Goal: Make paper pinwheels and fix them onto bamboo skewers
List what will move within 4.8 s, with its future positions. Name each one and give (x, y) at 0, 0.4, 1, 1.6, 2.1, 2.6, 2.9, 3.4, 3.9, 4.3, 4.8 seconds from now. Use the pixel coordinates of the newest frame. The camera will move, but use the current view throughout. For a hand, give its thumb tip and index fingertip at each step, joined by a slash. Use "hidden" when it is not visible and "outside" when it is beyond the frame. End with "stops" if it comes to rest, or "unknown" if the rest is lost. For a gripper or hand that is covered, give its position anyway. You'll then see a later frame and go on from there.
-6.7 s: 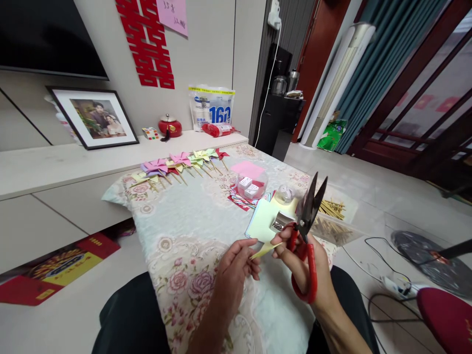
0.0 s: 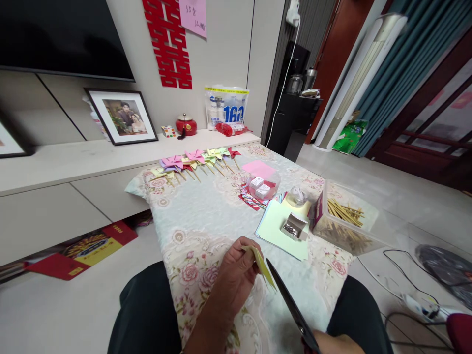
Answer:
yellow square of paper: (261, 264) (250, 258) (263, 216) (266, 221) (274, 219) (274, 220) (272, 222) (273, 219) (265, 215) (265, 217) (264, 222)
red-handled scissors: hidden (302, 284) (240, 268) (247, 249) stops
left hand: (254, 248)/(254, 251) (243, 246)/(240, 250) (262, 208)/(251, 205) (265, 213)/(258, 209) (269, 215)/(267, 206) (272, 217)/(270, 208) (271, 223)/(270, 211) (268, 215)/(261, 214) (264, 213)/(260, 216) (264, 214)/(260, 213) (272, 222)/(267, 210)

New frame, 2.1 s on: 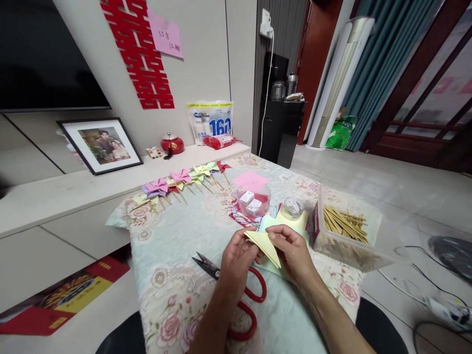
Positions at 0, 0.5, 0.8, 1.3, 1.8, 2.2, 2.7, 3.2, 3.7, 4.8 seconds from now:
yellow square of paper: (265, 246) (265, 248) (263, 250) (264, 245) (256, 240) (255, 243) (254, 250) (255, 255) (251, 248) (254, 239)
left hand: (258, 243)/(256, 230) (261, 246)/(259, 232) (261, 252)/(260, 237) (258, 241)/(251, 239) (254, 239)/(251, 242) (254, 241)/(250, 239) (262, 250)/(258, 233) (262, 248)/(260, 242) (254, 241)/(252, 233) (259, 243)/(256, 232)
right hand: (269, 234)/(268, 233) (268, 236)/(267, 236) (266, 237)/(266, 236) (275, 235)/(262, 232) (270, 237)/(264, 225) (264, 242)/(263, 230) (263, 244)/(261, 243) (261, 244)/(260, 243) (262, 245)/(260, 243) (262, 243)/(265, 239)

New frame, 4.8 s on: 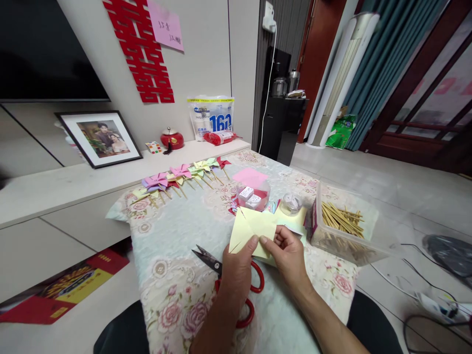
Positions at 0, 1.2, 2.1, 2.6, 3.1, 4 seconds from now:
yellow square of paper: (253, 232) (244, 230) (251, 230) (253, 231) (254, 232) (260, 244)
left hand: (258, 236)/(255, 226) (252, 235)/(251, 228) (254, 238)/(256, 235) (255, 239)/(258, 236) (256, 240)/(259, 238) (257, 246)/(260, 249)
right hand: (261, 236)/(264, 232) (257, 252)/(244, 257) (259, 242)/(260, 251) (262, 241)/(264, 252) (263, 242)/(266, 252) (281, 231)/(280, 216)

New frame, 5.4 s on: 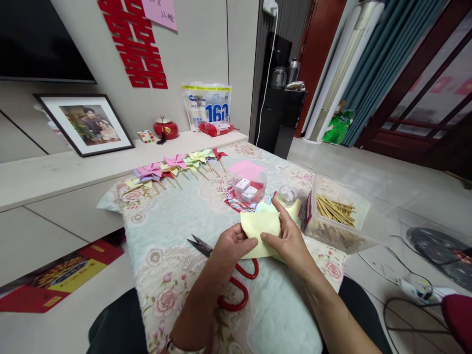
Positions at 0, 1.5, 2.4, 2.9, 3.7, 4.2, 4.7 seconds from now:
yellow square of paper: (260, 233) (247, 228) (246, 227) (248, 228) stops
left hand: (261, 240)/(261, 225) (247, 228)/(248, 222) (250, 230)/(250, 224) (252, 232)/(253, 225) (256, 236)/(255, 228) (256, 238)/(256, 229) (255, 238)/(256, 234)
right hand: (264, 234)/(272, 199) (272, 224)/(268, 218) (257, 244)/(249, 244) (256, 240)/(258, 248) (259, 238)/(261, 247) stops

